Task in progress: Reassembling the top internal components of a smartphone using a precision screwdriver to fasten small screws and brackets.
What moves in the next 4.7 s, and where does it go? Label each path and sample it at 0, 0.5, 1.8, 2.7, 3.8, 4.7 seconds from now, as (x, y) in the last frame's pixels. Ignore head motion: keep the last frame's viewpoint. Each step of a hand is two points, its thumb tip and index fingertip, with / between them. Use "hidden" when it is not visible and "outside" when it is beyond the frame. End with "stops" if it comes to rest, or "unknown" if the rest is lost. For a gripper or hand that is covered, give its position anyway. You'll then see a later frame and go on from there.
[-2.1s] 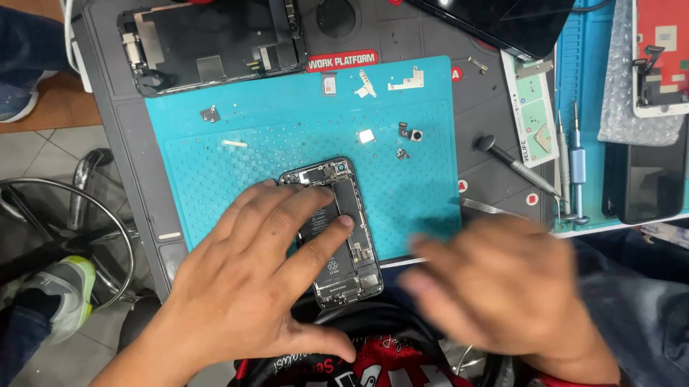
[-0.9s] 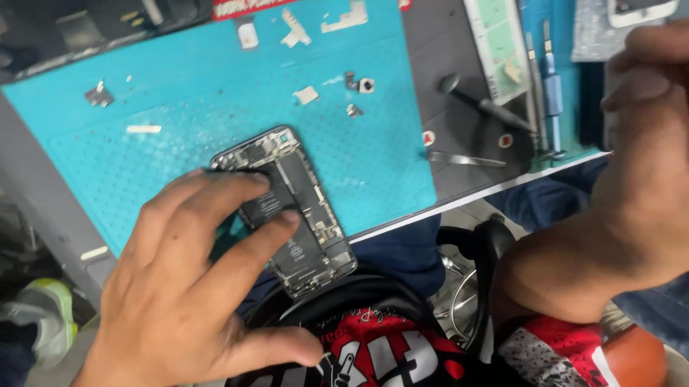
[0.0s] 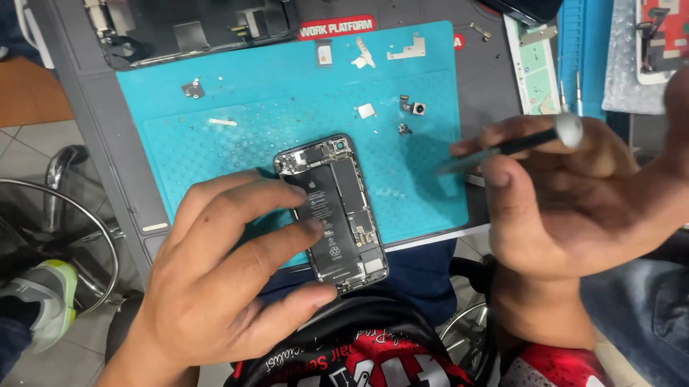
silver and black precision screwdriver: (496, 149) (461, 133) (468, 178) (566, 153) (474, 121) (377, 126)
left hand: (325, 297)/(312, 231) (330, 245)/(316, 212) (330, 202)/(313, 191) (347, 131)/(348, 179) (297, 215)/(294, 210) (305, 224)/(284, 227)
right hand: (512, 148)/(658, 79) (479, 141)/(552, 119) (523, 185)/(609, 174) (590, 164)/(674, 132) (492, 138)/(584, 141) (414, 152)/(491, 147)

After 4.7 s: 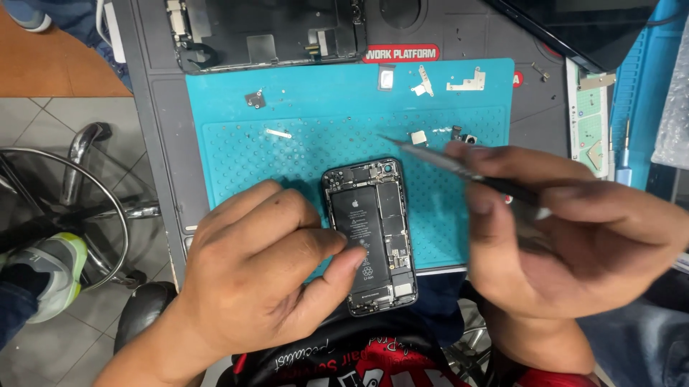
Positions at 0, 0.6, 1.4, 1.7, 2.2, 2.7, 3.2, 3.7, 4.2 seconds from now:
silver and black precision screwdriver: (468, 175) (491, 192) (470, 258) (468, 256) (509, 240) (436, 195) (423, 194) (403, 196) (417, 196)
left hand: (358, 249)/(333, 248) (348, 226)/(338, 219) (352, 233)/(348, 217) (353, 231)/(348, 217) (358, 240)/(343, 206) (361, 234)/(336, 220) (369, 239)/(351, 191) stops
right hand: (477, 192)/(569, 204) (504, 207)/(599, 216) (487, 278)/(578, 286) (476, 283)/(561, 285) (513, 270)/(548, 242) (490, 218)/(454, 179) (443, 232)/(466, 195) (415, 196)/(433, 191) (426, 230)/(442, 213)

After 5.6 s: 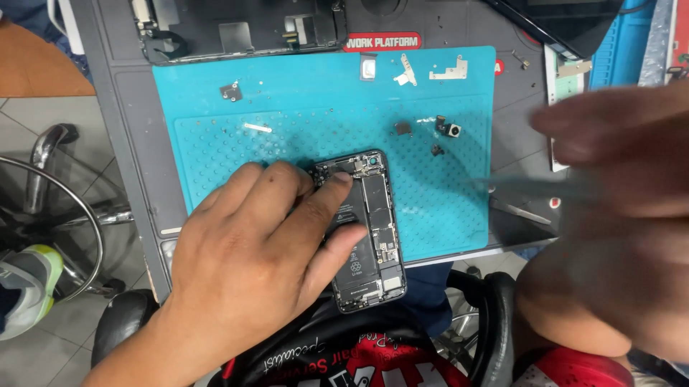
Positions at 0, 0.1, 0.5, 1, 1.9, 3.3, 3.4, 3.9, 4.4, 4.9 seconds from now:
silver and black precision screwdriver: (560, 191) (535, 185) (456, 166) (455, 162) (385, 174) (434, 222) (434, 222) (429, 222) (429, 225) (442, 225)
left hand: (362, 232)/(340, 184) (362, 233)/(339, 187) (365, 232)/(343, 188) (363, 231)/(343, 186) (359, 236)/(336, 189) (368, 228)/(353, 166) (367, 228)/(349, 167) (367, 227)/(352, 165) stops
right hand: (608, 241)/(591, 210) (624, 212)/(613, 199) (469, 172)/(452, 148) (470, 169)/(454, 159) (376, 168)/(391, 183) (433, 249)/(420, 202) (434, 247)/(422, 202) (427, 252)/(413, 206) (427, 252)/(414, 208) (440, 254)/(427, 207)

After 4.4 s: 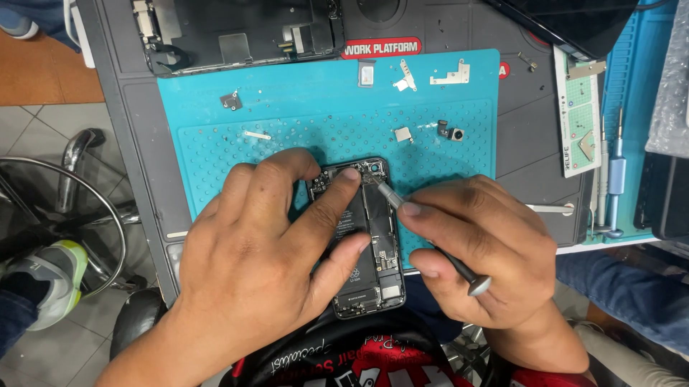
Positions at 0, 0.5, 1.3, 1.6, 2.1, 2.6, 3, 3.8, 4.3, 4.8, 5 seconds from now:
silver and black precision screwdriver: (423, 233) (436, 234) (530, 182) (532, 174) (508, 221) (467, 246) (465, 252) (460, 262) (421, 241) (417, 244) (442, 268)
left hand: (364, 234)/(349, 171) (365, 233)/(350, 171) (353, 231)/(338, 190) (352, 233)/(339, 191) (346, 227)/(335, 204) (342, 224)/(341, 219) (341, 221)/(344, 217) (348, 231)/(340, 201) (367, 230)/(346, 180) (367, 229)/(343, 180) (367, 231)/(335, 187)
right hand: (420, 261)/(410, 215) (433, 264)/(423, 214) (513, 177)/(616, 174) (515, 169)/(603, 167) (486, 227)/(586, 208) (442, 255)/(539, 236) (443, 257)/(532, 246) (448, 276)/(532, 259) (410, 265)/(430, 270) (406, 269)/(426, 276) (433, 301)/(472, 286)

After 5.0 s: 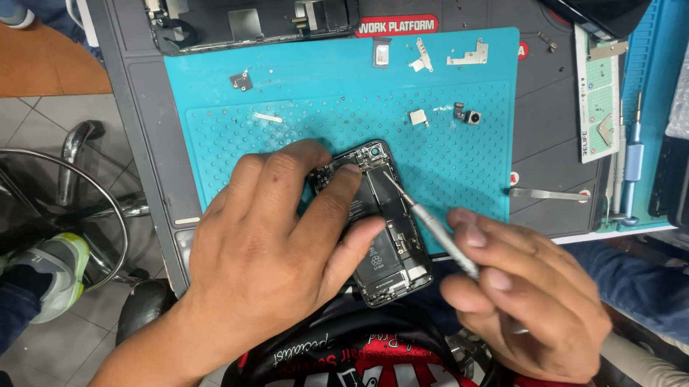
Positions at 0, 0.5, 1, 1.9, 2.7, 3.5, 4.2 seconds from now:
silver and black precision screwdriver: (458, 255) (460, 236) (405, 228) (401, 225) (395, 221) (389, 221) (389, 216)
left hand: (380, 217)/(347, 171) (374, 216)/(346, 174) (372, 219)/(345, 177) (371, 218)/(343, 178) (370, 223)/(341, 177) (352, 225)/(327, 196) (354, 228)/(328, 194)
right hand: (447, 288)/(490, 272) (455, 249)/(492, 258) (402, 244)/(409, 221) (400, 234)/(406, 212) (390, 230)/(403, 195) (387, 222)/(387, 195) (385, 215)/(392, 197)

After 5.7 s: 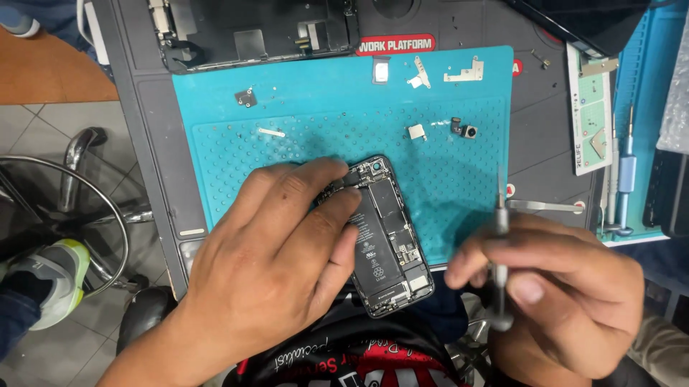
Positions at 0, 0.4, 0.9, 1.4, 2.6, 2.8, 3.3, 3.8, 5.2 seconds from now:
silver and black precision screwdriver: (501, 245) (487, 252) (474, 231) (454, 200) (430, 235) (428, 238) (430, 237) (461, 224) (443, 231)
left hand: (356, 230)/(350, 194) (347, 223)/(357, 167) (344, 224)/(357, 168) (344, 219)/(354, 170) (345, 222)/(357, 167) (345, 222)/(355, 167) (345, 225)/(356, 167) (350, 217)/(351, 174) (343, 218)/(356, 171)
right hand: (508, 282)/(493, 255) (465, 276)/(454, 234) (420, 221)/(424, 188) (409, 190)/(416, 175) (394, 210)/(398, 199) (392, 210)/(396, 201) (394, 209)/(400, 201) (410, 207)/(430, 199) (401, 212)/(408, 200)

